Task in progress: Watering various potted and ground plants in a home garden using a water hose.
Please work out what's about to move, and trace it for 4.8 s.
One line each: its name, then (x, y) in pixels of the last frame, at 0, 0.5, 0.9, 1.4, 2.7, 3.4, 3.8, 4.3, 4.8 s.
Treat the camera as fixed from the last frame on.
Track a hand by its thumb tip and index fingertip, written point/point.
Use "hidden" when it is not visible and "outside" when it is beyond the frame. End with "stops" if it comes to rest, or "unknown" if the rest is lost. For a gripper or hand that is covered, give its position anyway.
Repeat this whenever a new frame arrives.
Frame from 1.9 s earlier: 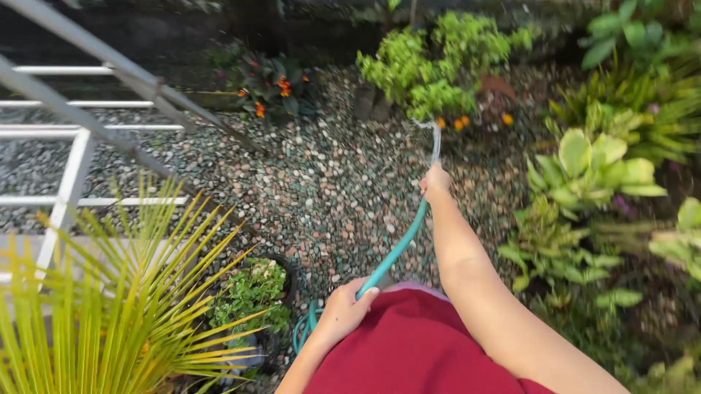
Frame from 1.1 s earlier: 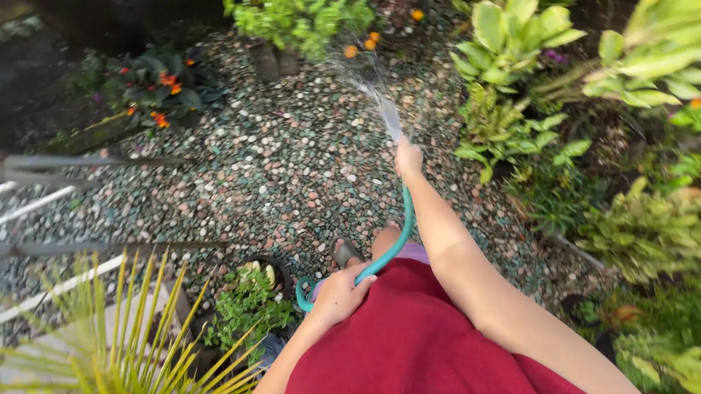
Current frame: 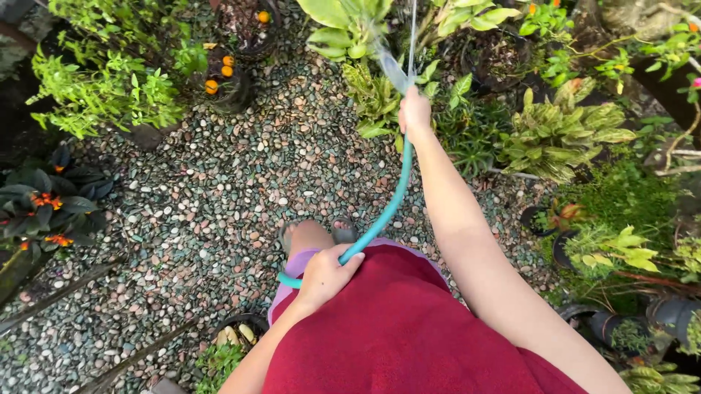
teal garden hose: (394, 205) (376, 183) (326, 141) (325, 175) (337, 148) (329, 143) (333, 162) (341, 152) (365, 150)
left hand: (360, 256)/(359, 247) (328, 222)/(327, 219) (279, 182)/(278, 185) (258, 173)/(261, 175) (262, 170)/(267, 169) (259, 169)/(262, 168) (260, 176)/(264, 174) (268, 177)/(271, 175) (297, 185)/(297, 184)
right hand: (413, 84)/(408, 104) (404, 80)/(394, 99) (410, 33)/(394, 51) (395, 133)/(388, 138) (447, 71)/(431, 81) (458, 90)/(441, 93) (453, 110)/(433, 114) (459, 94)/(442, 100) (483, 97)/(467, 101)

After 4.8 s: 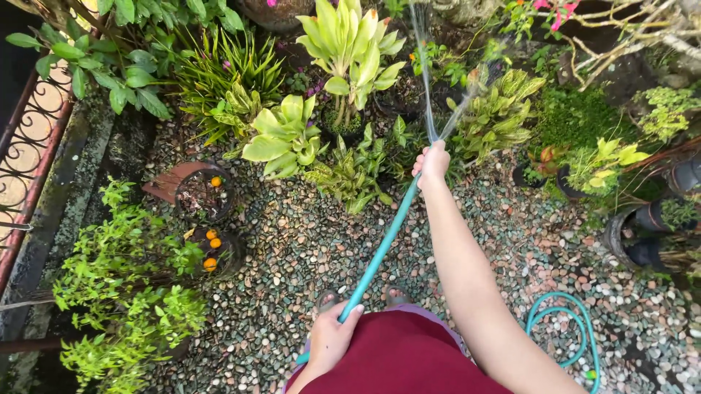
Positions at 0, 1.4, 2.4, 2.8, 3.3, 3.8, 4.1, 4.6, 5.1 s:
teal garden hose: (387, 241) (438, 212) (457, 233) (448, 235) (445, 233) (458, 231) (458, 230) stops
left hand: (360, 309)/(357, 307) (436, 281)/(427, 289) (452, 300)/(440, 310) (450, 304)/(441, 314) (446, 302)/(439, 309) (454, 303)/(443, 317) (450, 302)/(440, 310) stops
right hand: (437, 142)/(429, 152) (456, 97)/(450, 110) (470, 120)/(463, 132) (464, 122)/(457, 134) (475, 119)/(466, 130) (488, 118)/(481, 128) (493, 116)/(484, 128) stops

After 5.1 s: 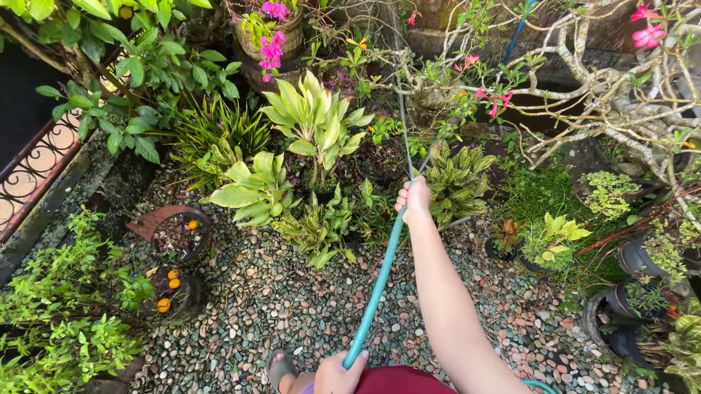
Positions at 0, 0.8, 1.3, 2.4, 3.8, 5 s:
teal garden hose: (382, 278) (360, 286) (342, 281) (269, 275) (241, 246) (249, 269)
left hand: (364, 355)/(357, 364) (353, 361)/(348, 373) (339, 358)/(337, 370) (265, 349)/(262, 365) (231, 325)/(235, 321) (220, 346)/(224, 346)
right hand: (419, 179)/(410, 187) (360, 176)/(356, 187) (349, 172)/(343, 183) (291, 161)/(284, 170) (274, 136)/(265, 144) (258, 159)/(252, 170)

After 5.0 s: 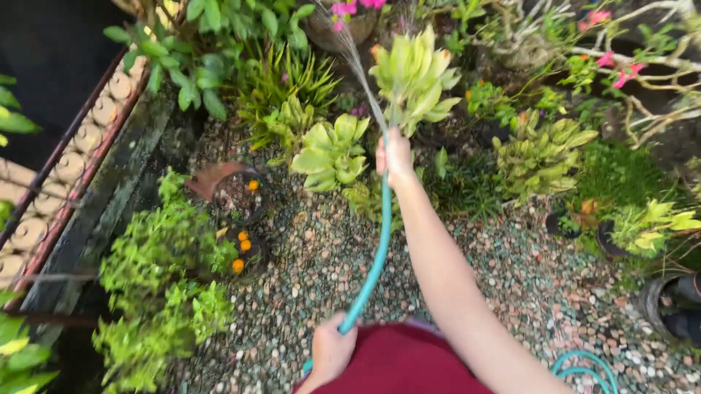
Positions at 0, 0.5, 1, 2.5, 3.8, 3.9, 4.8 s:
teal garden hose: (381, 254) (387, 253) (394, 252) (536, 324) (466, 322) (472, 324) (569, 360)
left hand: (352, 327)/(355, 327) (364, 336)/(367, 335) (375, 338)/(380, 333) (528, 383)/(517, 380) (446, 376)/(438, 383) (453, 376)/(445, 381) (554, 385)/(545, 385)
right hand: (389, 134)/(383, 147) (414, 135)/(406, 149) (429, 138)/(421, 150) (512, 206)/(508, 221) (472, 209)/(468, 224) (480, 213)/(477, 227) (565, 267)/(558, 281)

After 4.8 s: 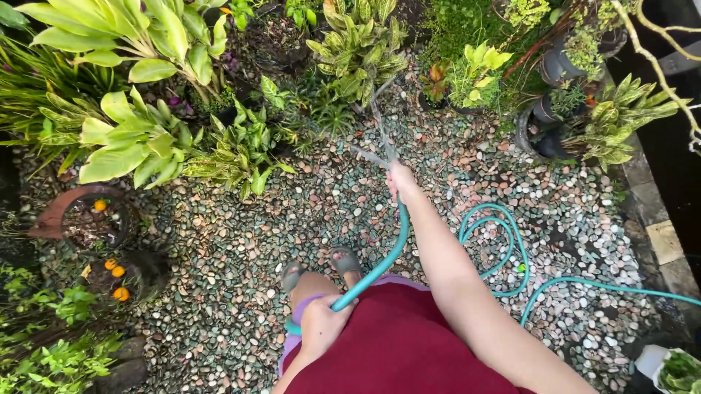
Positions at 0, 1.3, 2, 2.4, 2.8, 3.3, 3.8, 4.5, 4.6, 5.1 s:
teal garden hose: (391, 257) (341, 205) (365, 235) (406, 230) (447, 222) (484, 214) (517, 171) (532, 177) (533, 178) (545, 179)
left hand: (353, 300)/(351, 302) (300, 248)/(294, 256) (319, 247)/(315, 245) (368, 240)/(360, 242) (418, 235)/(409, 235) (460, 235)/(451, 235) (473, 223)/(458, 232) (482, 229)/(468, 236) (482, 230)/(468, 237) (491, 232)/(477, 239)
right hand: (391, 161)/(388, 177) (405, 128)/(391, 137) (397, 146)/(385, 158) (458, 151)/(448, 161) (477, 146)/(469, 156) (496, 133)/(490, 142) (597, 68)/(579, 86) (620, 86)/(606, 95) (618, 86)/(604, 96) (651, 99)/(635, 104)

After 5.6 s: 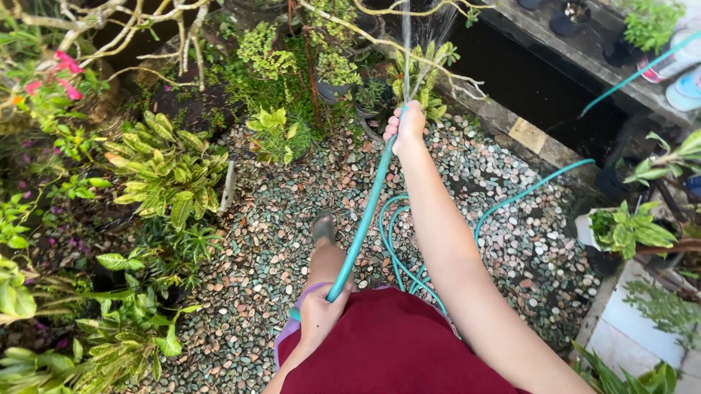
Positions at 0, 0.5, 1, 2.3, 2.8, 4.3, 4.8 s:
teal garden hose: (368, 213) (379, 182) (418, 180) (438, 142) (487, 77) (535, 94) (542, 103)
left hand: (348, 285)/(345, 295) (352, 246)/(343, 260) (376, 189)/(369, 194) (395, 130)/(388, 134) (445, 110)/(436, 122) (517, 119)/(506, 129) (522, 129)/(509, 139)
right hand: (407, 103)/(400, 113) (411, 77)/(404, 88) (445, 110)/(439, 122) (480, 90)/(467, 104) outside/(528, 12) (590, 37)/(583, 42) (597, 49)/(590, 53)

